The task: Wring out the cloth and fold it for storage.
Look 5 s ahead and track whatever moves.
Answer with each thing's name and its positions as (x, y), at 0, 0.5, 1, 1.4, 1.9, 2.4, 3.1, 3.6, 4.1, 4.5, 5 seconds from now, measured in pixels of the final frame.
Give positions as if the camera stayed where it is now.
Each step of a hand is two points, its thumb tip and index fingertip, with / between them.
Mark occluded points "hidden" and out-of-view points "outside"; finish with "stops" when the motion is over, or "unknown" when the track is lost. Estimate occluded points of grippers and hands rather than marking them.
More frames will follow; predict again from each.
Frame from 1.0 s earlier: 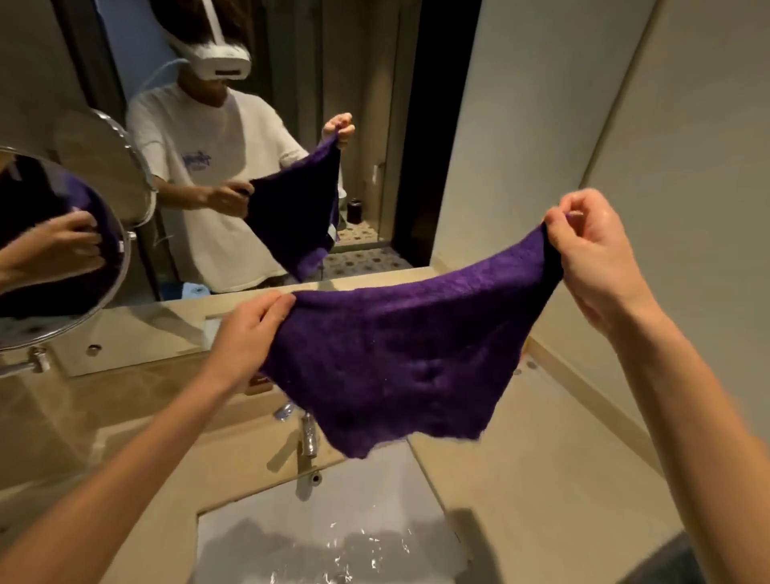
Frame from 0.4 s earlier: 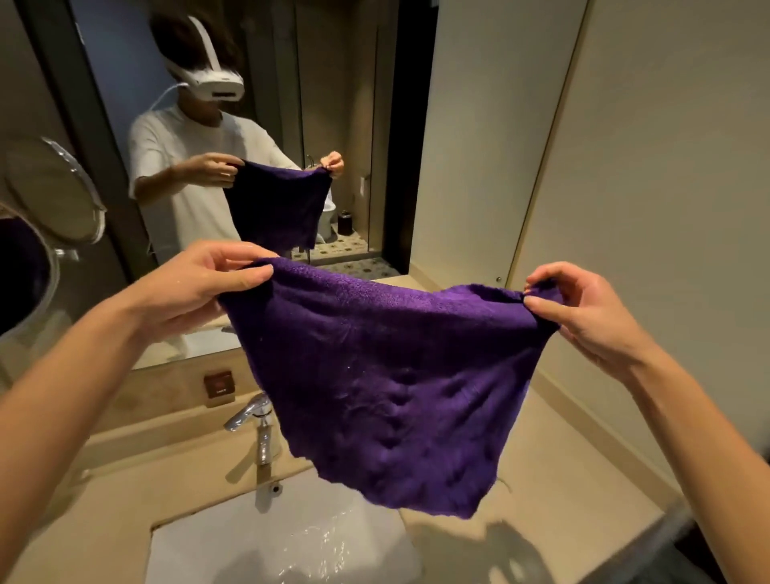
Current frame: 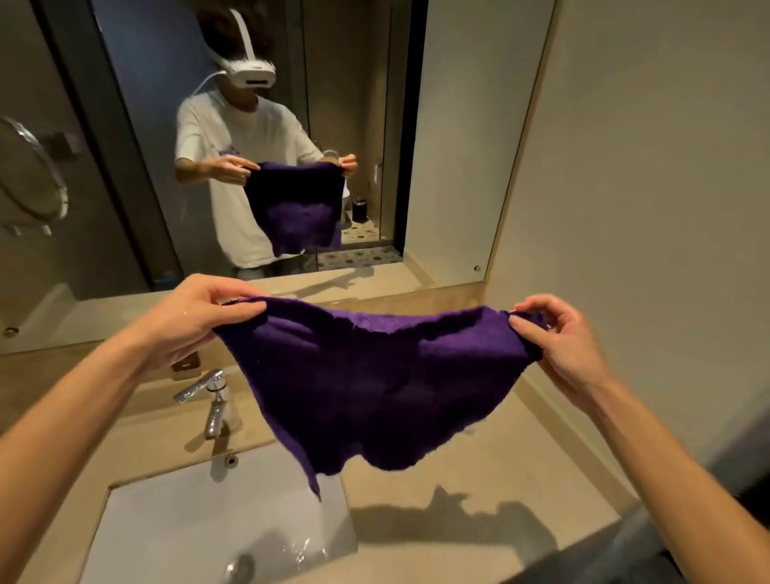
purple cloth: (379, 379) (430, 411) (422, 344) (440, 420) (446, 479) (447, 478) (439, 487) (435, 474) (435, 458) (450, 478) (449, 492)
left hand: (264, 317)/(277, 303) (324, 343)/(328, 345) (339, 322)/(340, 321) (376, 463)/(381, 459) (406, 576)/outside (395, 531)/(375, 573) (359, 426)/(349, 423) (347, 423)/(343, 420) (350, 415)/(350, 410) (374, 489)/(378, 478) (393, 554)/(390, 558)
right hand: (507, 316)/(517, 313) (535, 343)/(529, 338) (515, 308)/(512, 311) (524, 412)/(522, 413) (551, 522)/(552, 522) (541, 497)/(550, 509) (452, 404)/(450, 398) (460, 397)/(460, 394) (471, 381)/(467, 382) (514, 441)/(502, 439) (545, 499)/(529, 495)

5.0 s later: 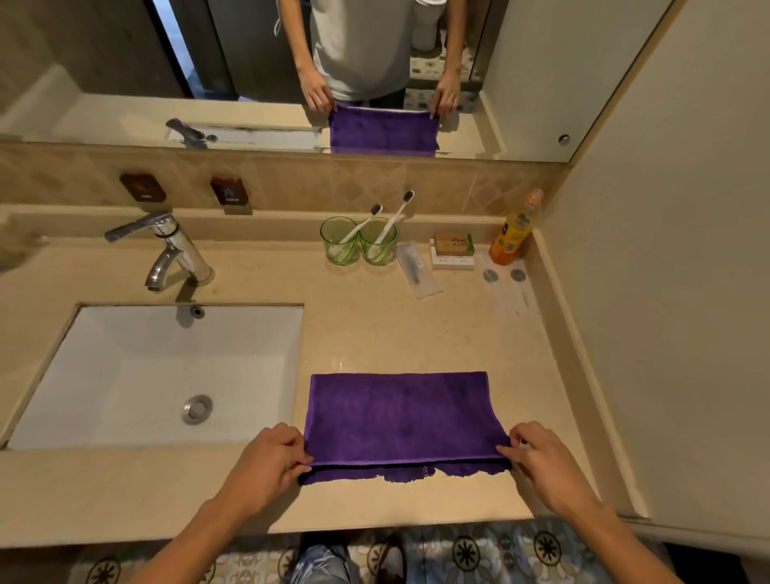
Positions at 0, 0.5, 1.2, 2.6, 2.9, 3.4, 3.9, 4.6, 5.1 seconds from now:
purple cloth: (403, 424) (401, 426) (381, 426) (438, 418) (440, 421) (442, 421) (436, 424) (433, 422) (368, 406)
left hand: (312, 468)/(312, 467) (313, 458)/(301, 488) (311, 456)/(299, 446) (491, 449)/(483, 444) (495, 444)/(489, 453) (444, 424)/(434, 391) (426, 407)/(424, 389) (426, 416)/(422, 393) (355, 396)/(351, 381)
right hand: (518, 468)/(500, 457) (515, 470)/(492, 460) (324, 378)/(307, 371) (493, 377)/(479, 377) (499, 372)/(482, 374) (446, 391)/(445, 371) (442, 411)/(440, 387) (437, 420)/(435, 393) (368, 402)/(370, 373)

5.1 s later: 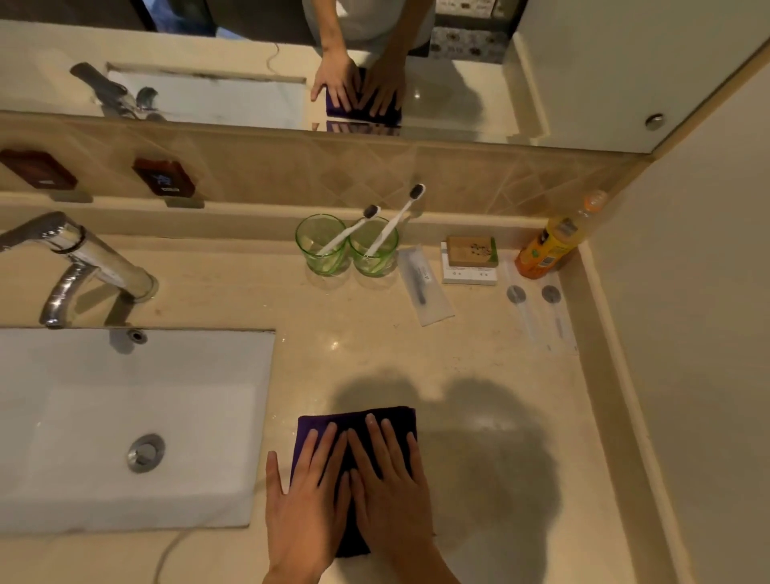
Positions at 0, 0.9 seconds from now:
purple cloth: (355, 479) (316, 328)
left hand: (338, 469)/(336, 438) (306, 321)/(306, 293)
right hand: (356, 473)/(360, 431) (322, 317)/(323, 289)

